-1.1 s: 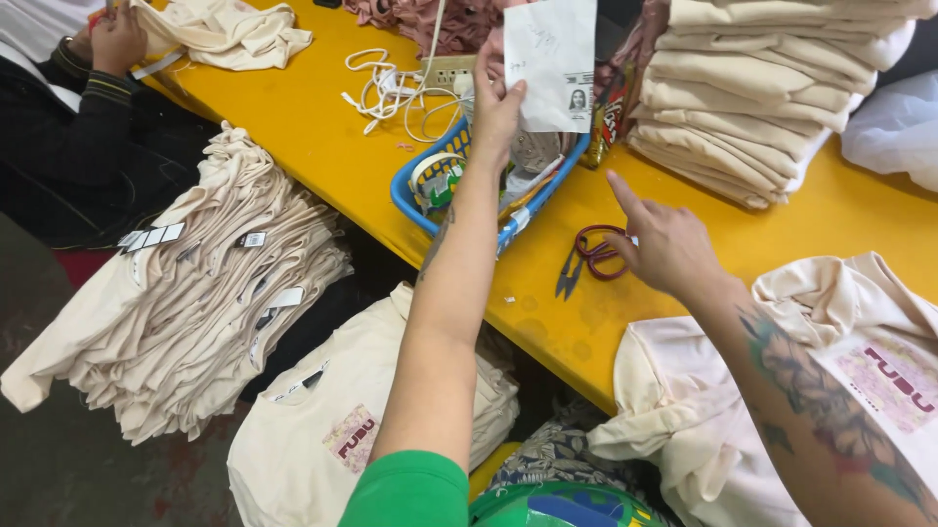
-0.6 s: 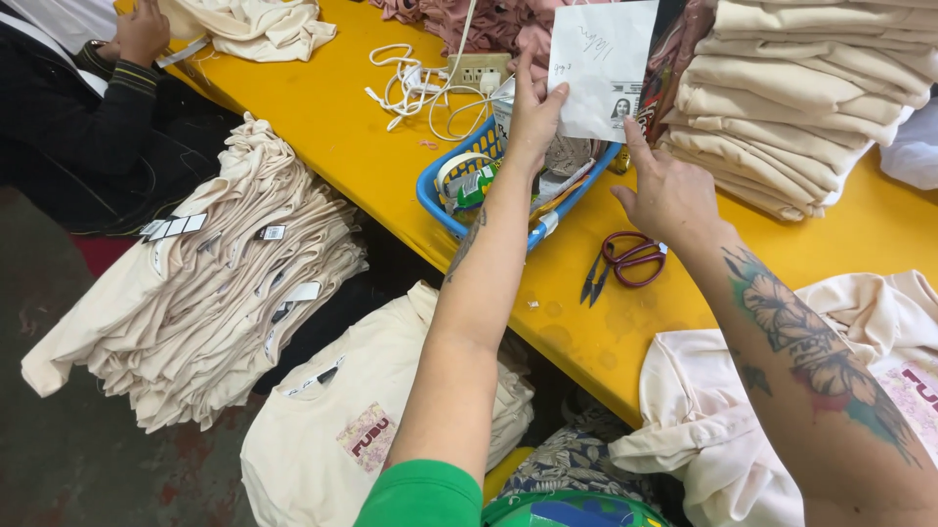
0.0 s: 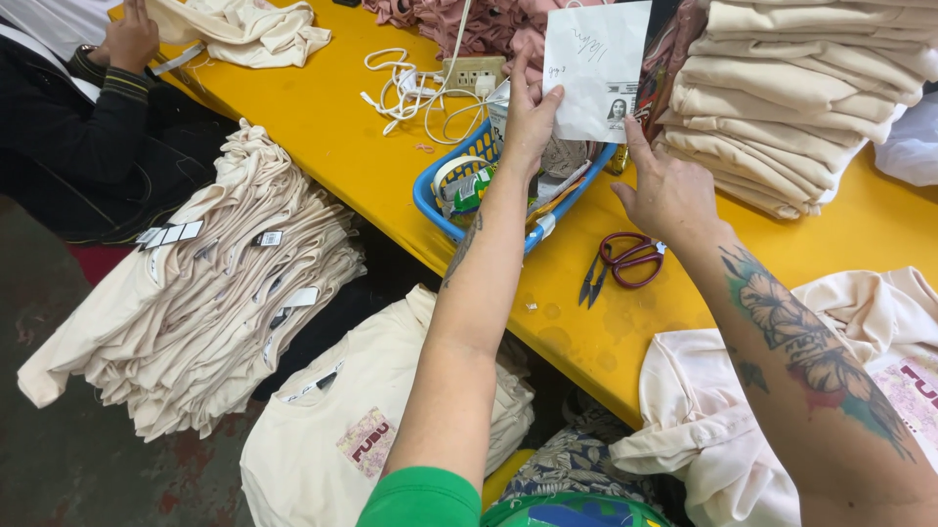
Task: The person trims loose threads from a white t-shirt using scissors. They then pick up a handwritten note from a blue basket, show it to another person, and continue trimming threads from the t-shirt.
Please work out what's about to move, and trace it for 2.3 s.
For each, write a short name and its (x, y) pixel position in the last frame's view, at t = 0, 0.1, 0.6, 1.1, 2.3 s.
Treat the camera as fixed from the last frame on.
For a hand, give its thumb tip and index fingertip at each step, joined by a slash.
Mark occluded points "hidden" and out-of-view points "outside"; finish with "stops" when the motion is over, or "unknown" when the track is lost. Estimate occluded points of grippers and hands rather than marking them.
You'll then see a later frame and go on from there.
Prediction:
handwritten white paper note: (595, 72) (594, 72) (544, 46) (464, 93) (436, 142)
left hand: (558, 87)/(530, 44) (558, 87)/(531, 43) (516, 71)/(514, 57) (424, 107)/(437, 96) (473, 191)/(465, 200)
right hand: (612, 185)/(629, 117) (614, 192)/(631, 126) (693, 306)/(697, 290) (733, 324)/(735, 306) (732, 316)/(731, 305)

